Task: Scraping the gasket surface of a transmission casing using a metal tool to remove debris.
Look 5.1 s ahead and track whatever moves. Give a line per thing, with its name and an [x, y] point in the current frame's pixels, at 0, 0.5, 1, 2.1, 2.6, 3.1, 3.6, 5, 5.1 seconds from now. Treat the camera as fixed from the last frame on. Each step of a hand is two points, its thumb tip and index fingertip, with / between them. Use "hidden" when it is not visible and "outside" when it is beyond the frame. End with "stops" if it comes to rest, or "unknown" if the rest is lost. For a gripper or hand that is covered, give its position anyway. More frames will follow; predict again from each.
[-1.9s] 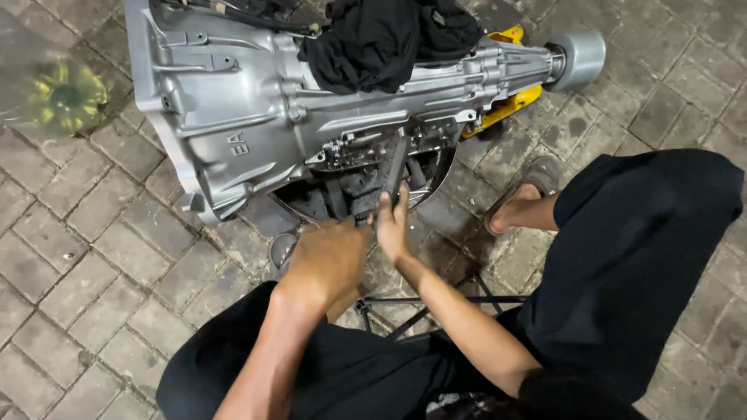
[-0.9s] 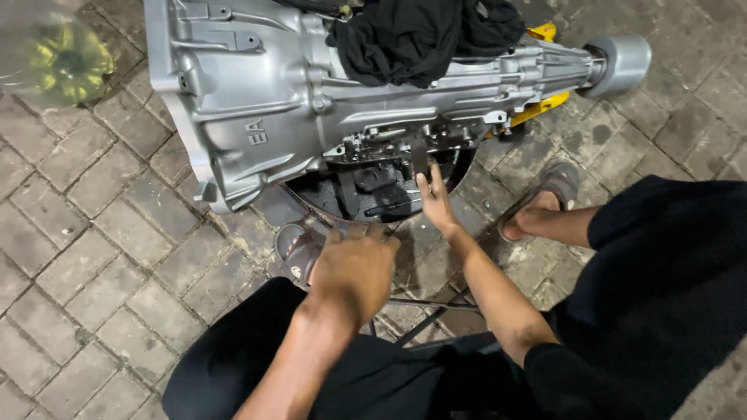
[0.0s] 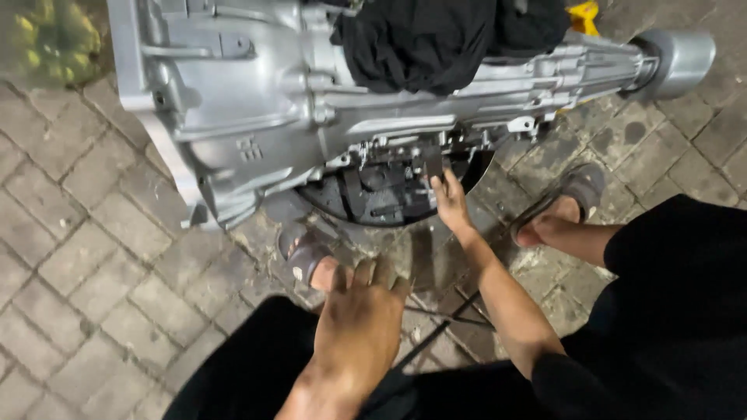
dark gray wire brush: [434, 163] [432, 158] [432, 164] [426, 166] [428, 169] [434, 171] [431, 177] [455, 141] [484, 124]
left hand: [384, 313]/[399, 284] [391, 298]/[398, 282] [390, 307]/[397, 283] [397, 301]/[405, 282] [400, 300]/[407, 275] [399, 302]/[405, 280] [395, 301]/[403, 287] [392, 335]/[399, 292] [396, 322]/[400, 286]
right hand: [434, 176]/[429, 168] [435, 172]/[434, 159] [434, 178]/[434, 173] [429, 177]/[432, 166] [431, 181]/[433, 171] [430, 184]/[431, 182] [434, 196]/[439, 187] [490, 138]/[463, 132] [495, 128]/[540, 135]

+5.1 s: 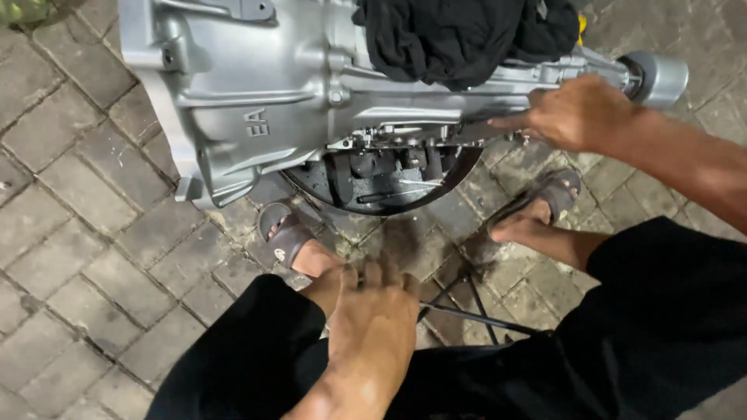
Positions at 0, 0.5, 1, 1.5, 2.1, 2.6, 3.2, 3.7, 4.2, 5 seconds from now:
dark gray wire brush: [495, 126] [442, 143] [504, 149] [506, 194] [445, 181] [450, 161] [445, 154] [442, 157] [446, 160] [453, 150]
left hand: [401, 313]/[405, 278] [396, 318]/[402, 287] [385, 322]/[397, 287] [392, 298]/[400, 295] [431, 296]/[424, 282] [406, 297]/[418, 284] [410, 302]/[420, 283] [414, 305]/[422, 284] [412, 303]/[418, 285] [419, 296]/[425, 283]
right hand: [506, 131]/[546, 142] [470, 144]/[432, 132] [531, 167]/[501, 145] [511, 200]/[515, 173] [437, 198]/[450, 178] [448, 176]/[462, 158] [435, 170]/[457, 151] [441, 165]/[457, 150] [439, 168]/[452, 153] [446, 157]/[458, 144]

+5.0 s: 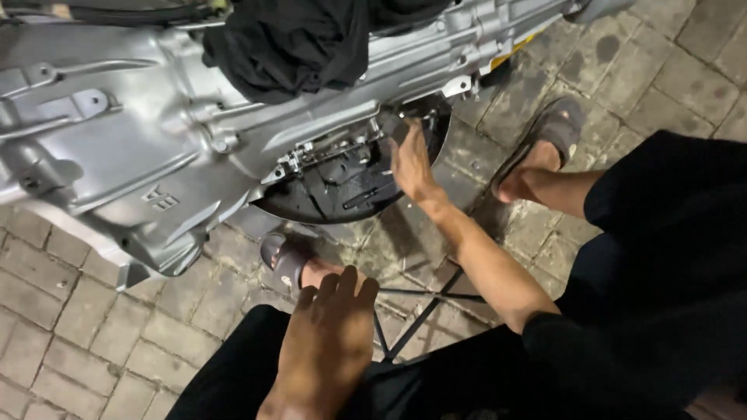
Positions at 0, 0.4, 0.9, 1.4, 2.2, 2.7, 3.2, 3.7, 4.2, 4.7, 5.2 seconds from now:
dark gray wire brush: [397, 129] [400, 141] [411, 127] [397, 126] [427, 149] [436, 155] [431, 145] [459, 138] [420, 150] [461, 125] [399, 150]
left hand: [357, 313]/[366, 296] [358, 312]/[364, 292] [357, 309]/[366, 292] [357, 311]/[367, 286] [362, 294]/[372, 297] [367, 307]/[358, 320] [364, 307]/[367, 301] [356, 304]/[366, 287] [359, 315]/[365, 302] [359, 299]/[364, 302] [371, 297]/[376, 298]
right hand: [390, 140]/[401, 120] [398, 144]/[409, 125] [402, 133]/[421, 113] [394, 135]/[414, 117] [411, 171]/[433, 144] [428, 175]/[444, 150] [430, 167]/[444, 145] [468, 158]/[480, 122] [419, 174]/[429, 132] [439, 156]/[463, 119] [397, 177]/[407, 143]

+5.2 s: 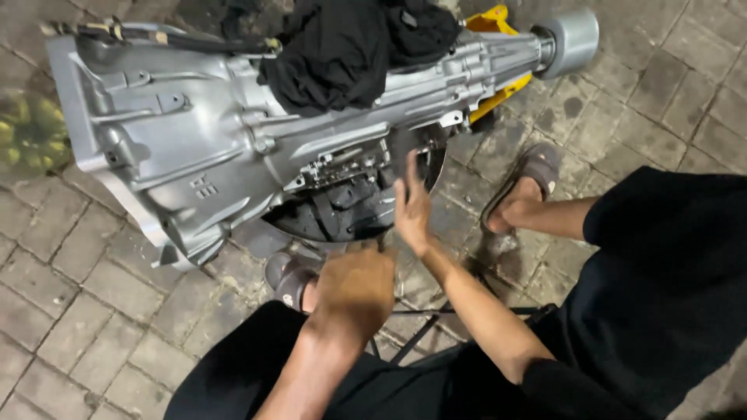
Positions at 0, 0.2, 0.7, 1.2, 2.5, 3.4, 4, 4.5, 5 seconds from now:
dark gray wire brush: [402, 155] [380, 166] [364, 195] [399, 141] [396, 141] [396, 144] [377, 148] [395, 157] [377, 210]
left hand: [378, 264]/[381, 270] [369, 269]/[374, 270] [348, 290]/[349, 296] [367, 296]/[370, 290] [343, 301]/[349, 282] [350, 288]/[351, 293] [369, 290]/[366, 288] [369, 287]/[364, 288] [353, 280]/[359, 291]
right hand: [399, 179]/[408, 149] [383, 184]/[385, 155] [369, 216]/[378, 199] [422, 144]/[438, 132] [410, 149]/[429, 131] [407, 153]/[431, 146] [389, 160]/[412, 162] [403, 160]/[409, 187] [381, 208]/[386, 235]

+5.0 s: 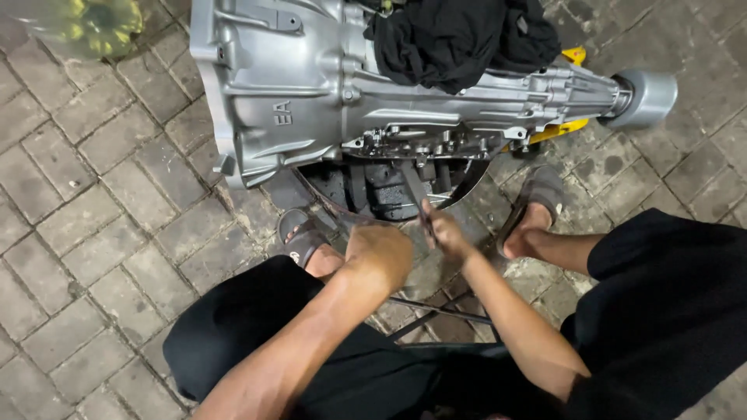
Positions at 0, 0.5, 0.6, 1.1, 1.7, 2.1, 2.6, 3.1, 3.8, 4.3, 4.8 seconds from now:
dark gray wire brush: [418, 198] [442, 203] [442, 167] [424, 131] [455, 140] [450, 134] [422, 151] [434, 144] [432, 143] [474, 231] [538, 223]
left hand: [389, 251]/[388, 263] [381, 254]/[379, 261] [386, 261]/[381, 264] [395, 259]/[390, 269] [376, 257]/[373, 258] [394, 262]/[391, 270] [395, 272]/[393, 278] [382, 265]/[382, 257] [389, 260]/[392, 267] [362, 259]/[356, 260] [503, 300]/[505, 289]
right hand: [424, 197]/[417, 224] [434, 216]/[439, 222] [453, 189]/[463, 186] [436, 143]/[448, 134] [480, 145]/[485, 134] [463, 142]/[471, 132] [447, 151]/[454, 142] [462, 153]/[471, 143] [451, 149]/[466, 138] [489, 246]/[473, 263] [531, 271]/[511, 284]

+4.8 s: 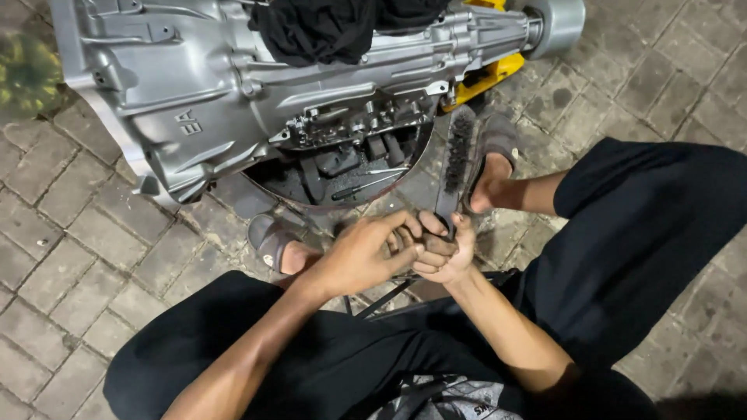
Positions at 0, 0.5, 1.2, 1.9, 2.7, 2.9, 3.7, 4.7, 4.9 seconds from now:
dark gray wire brush: [455, 169] [437, 172] [392, 125] [397, 129] [387, 128] [362, 132] [380, 121] [362, 124] [390, 126]
left hand: [415, 248]/[418, 237] [403, 229]/[403, 236] [350, 266]/[350, 277] [331, 273]/[336, 263] [341, 263]/[344, 259] [344, 265]/[346, 259] [335, 259]/[339, 246] [344, 258]/[349, 252] [338, 257]/[343, 247]
right hand: [458, 216]/[446, 234] [441, 211]/[431, 231] [407, 128]/[410, 117] [406, 137]/[419, 126] [398, 135]/[409, 128] [377, 135]/[391, 126] [386, 125]/[401, 114] [378, 127]/[393, 117] [403, 125]/[418, 115]

